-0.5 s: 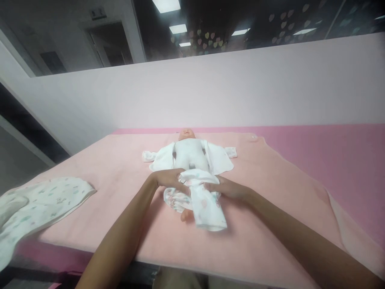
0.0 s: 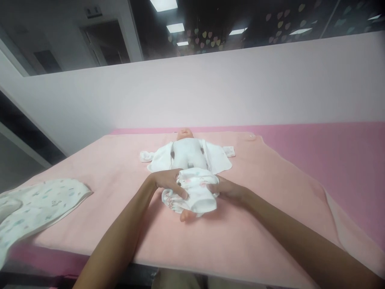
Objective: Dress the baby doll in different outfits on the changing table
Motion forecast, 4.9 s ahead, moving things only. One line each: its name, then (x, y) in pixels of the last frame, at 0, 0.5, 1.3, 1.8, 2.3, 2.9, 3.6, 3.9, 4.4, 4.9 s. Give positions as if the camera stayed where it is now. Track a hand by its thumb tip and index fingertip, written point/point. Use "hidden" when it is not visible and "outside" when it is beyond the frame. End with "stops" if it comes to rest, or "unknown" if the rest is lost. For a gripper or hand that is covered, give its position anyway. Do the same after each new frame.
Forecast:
white printed baby pants: (192, 192) (193, 192) (185, 196) (187, 196) (191, 200) (209, 213) (208, 210) stops
left hand: (183, 203)/(192, 192) (191, 194)/(192, 191) (186, 196)/(189, 193) (188, 196)/(192, 191) (188, 191)/(188, 196) (208, 214)/(200, 202) (204, 210)/(199, 197) stops
right hand: (205, 188)/(189, 183) (205, 200)/(190, 185) (192, 195)/(184, 186) (194, 188)/(190, 181) (189, 203)/(191, 190) (220, 217)/(225, 217) (218, 211)/(222, 212) (213, 212)/(218, 211) (212, 215)/(213, 210) (213, 212)/(216, 213)

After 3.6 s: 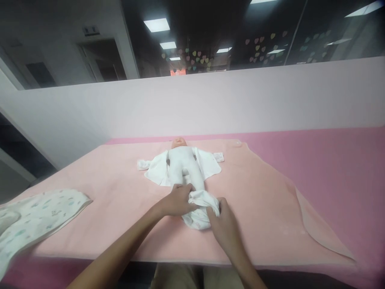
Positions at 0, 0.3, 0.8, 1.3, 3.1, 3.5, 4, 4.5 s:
white printed baby pants: (201, 209) (199, 210) (198, 210) (200, 209) (192, 198) (190, 194) (183, 194) (181, 190)
left hand: (197, 208)/(193, 198) (194, 208)/(193, 197) (194, 210)/(194, 197) (195, 208)/(194, 196) (191, 196)/(186, 194) (192, 197)/(183, 188) (178, 175)/(174, 187) (176, 180)/(170, 183)
right hand: (209, 209)/(212, 209) (205, 210)/(209, 208) (204, 212)/(205, 208) (205, 209)/(208, 210) (205, 188)/(207, 185) (197, 171)/(206, 183) (197, 178)/(205, 180) (185, 180)/(192, 179)

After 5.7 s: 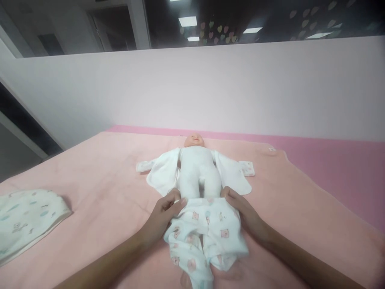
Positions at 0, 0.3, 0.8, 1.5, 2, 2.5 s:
white printed baby pants: (205, 230) (203, 227) (203, 220) (201, 216) (195, 202) (196, 198)
left hand: (185, 199)/(172, 213) (177, 189)/(176, 202) (178, 176)/(174, 190) (191, 170)/(182, 177) (185, 163)/(180, 166) (185, 156)/(183, 162)
right hand: (225, 195)/(231, 208) (223, 192)/(227, 198) (214, 182)/(221, 188) (203, 168)/(216, 175) (201, 160)/(207, 165) (201, 153)/(204, 157)

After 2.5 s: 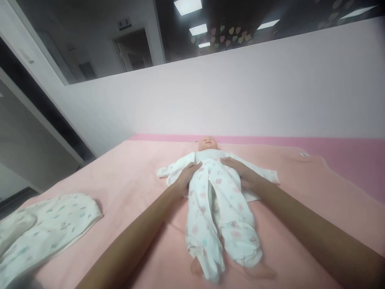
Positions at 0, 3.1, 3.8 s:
right hand: (220, 161)/(222, 164) (229, 169)/(226, 176) (221, 155)/(225, 164)

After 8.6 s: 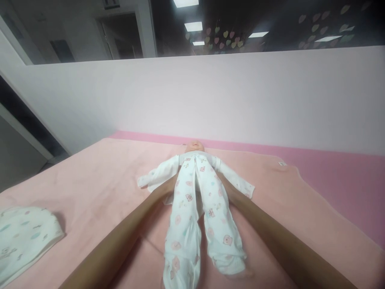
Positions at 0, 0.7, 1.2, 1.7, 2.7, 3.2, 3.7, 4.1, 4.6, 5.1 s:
white printed baby pants: hidden (199, 205) (197, 198) (197, 194) (197, 199) (197, 200) (197, 200) (197, 197) (194, 200) (194, 202)

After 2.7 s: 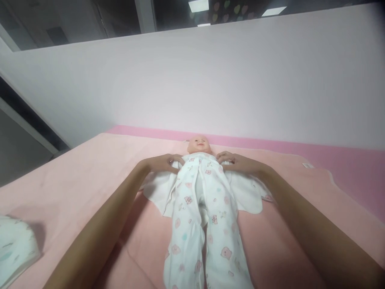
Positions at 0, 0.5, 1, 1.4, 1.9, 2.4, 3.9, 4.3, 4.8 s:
white printed baby pants: (203, 213) (203, 215) (203, 215) (202, 209) (199, 217) (200, 221) (203, 215) (206, 230) (205, 242)
left hand: (182, 173)/(186, 170) (183, 167)/(185, 165) (161, 278)/(161, 266) outside outside outside outside outside outside
right hand: (219, 168)/(215, 167) (221, 168)/(220, 166) outside outside outside outside outside outside outside

